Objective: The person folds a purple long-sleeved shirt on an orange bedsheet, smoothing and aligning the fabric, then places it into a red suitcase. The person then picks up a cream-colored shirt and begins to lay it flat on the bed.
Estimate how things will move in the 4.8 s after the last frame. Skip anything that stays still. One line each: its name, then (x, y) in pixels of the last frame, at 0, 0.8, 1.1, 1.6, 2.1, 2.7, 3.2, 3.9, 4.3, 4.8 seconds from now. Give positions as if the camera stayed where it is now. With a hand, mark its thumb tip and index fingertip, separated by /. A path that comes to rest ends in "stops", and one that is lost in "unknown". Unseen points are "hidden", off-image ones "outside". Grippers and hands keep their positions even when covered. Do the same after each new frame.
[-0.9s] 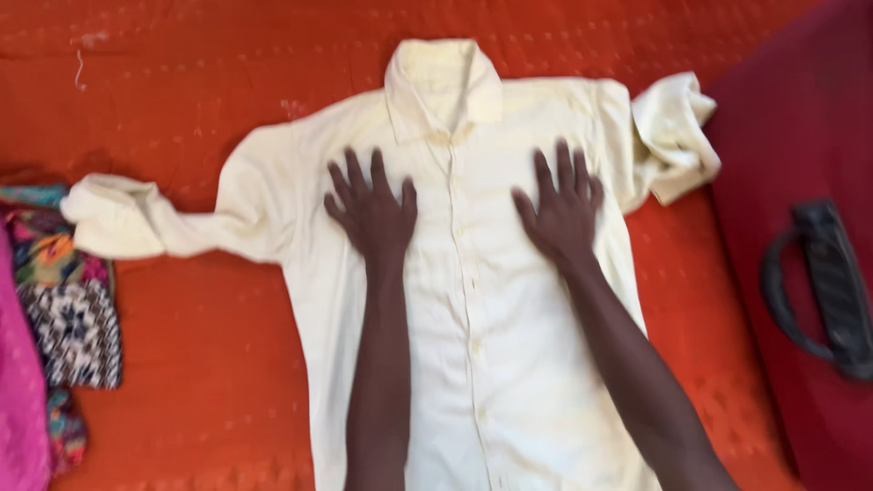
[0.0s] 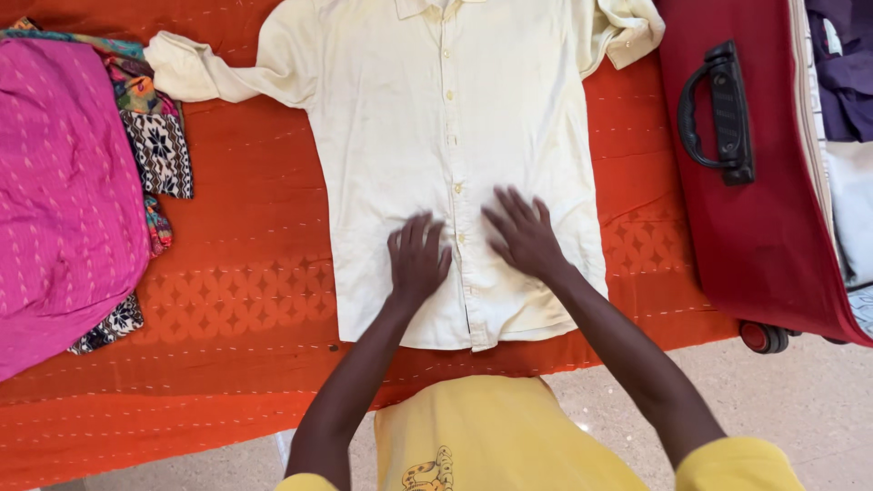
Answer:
cream button-up shirt: (454, 147) (450, 156) (453, 167) (450, 179) (456, 172) (455, 157) (452, 150) (455, 156) (458, 168) (459, 169)
left hand: (449, 253)/(440, 225) (375, 210)/(360, 176) (359, 176)/(336, 148) (306, 122)/(280, 100) (302, 99)/(250, 76) (394, 63)/(362, 28) (393, 60)/(360, 25) (390, 83)/(377, 53) (455, 211)/(445, 176) (466, 351)/(466, 329)
right hand: (490, 245)/(486, 210) (495, 208)/(509, 175) (499, 189)/(518, 153) (395, 183)/(396, 142) (398, 170)/(405, 130) (463, 44)/(481, 7) (483, 83)/(495, 47) (473, 146)/(475, 107) (471, 183)/(469, 147) (497, 339)/(489, 301)

